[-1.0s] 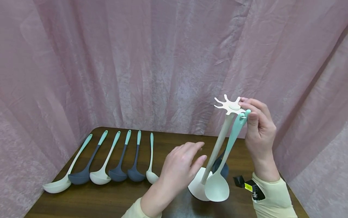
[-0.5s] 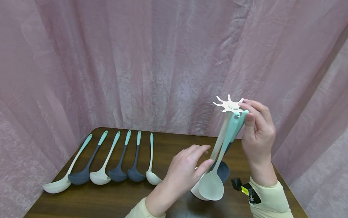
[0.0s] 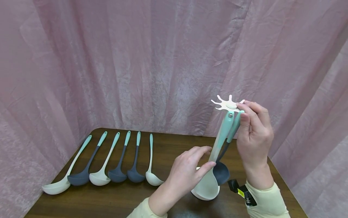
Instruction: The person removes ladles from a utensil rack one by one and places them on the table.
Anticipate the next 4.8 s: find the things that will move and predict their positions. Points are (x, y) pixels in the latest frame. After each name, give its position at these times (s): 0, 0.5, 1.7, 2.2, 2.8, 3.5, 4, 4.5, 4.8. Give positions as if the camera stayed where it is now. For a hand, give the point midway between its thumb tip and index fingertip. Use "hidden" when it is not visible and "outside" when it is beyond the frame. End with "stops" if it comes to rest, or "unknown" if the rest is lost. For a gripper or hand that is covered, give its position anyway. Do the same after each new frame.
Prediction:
white ladle with mint handle: (214, 157) (214, 157) (213, 160) (214, 157) (212, 156) (207, 151) (196, 142) (184, 137) (182, 136)
left hand: (212, 156) (210, 163) (209, 169) (209, 167) (208, 168) (205, 165) (195, 156) (186, 147) (183, 145)

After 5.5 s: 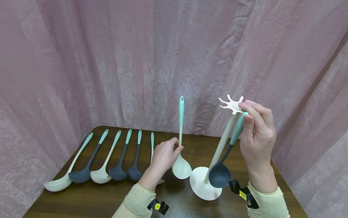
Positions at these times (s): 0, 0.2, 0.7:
white ladle with mint handle: (181, 140) (180, 143) (176, 149)
left hand: (180, 147) (179, 150) (175, 154)

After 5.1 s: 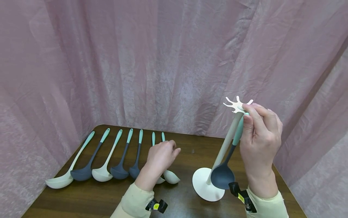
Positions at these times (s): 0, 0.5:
left hand: (176, 150) (186, 147)
right hand: (242, 109) (253, 107)

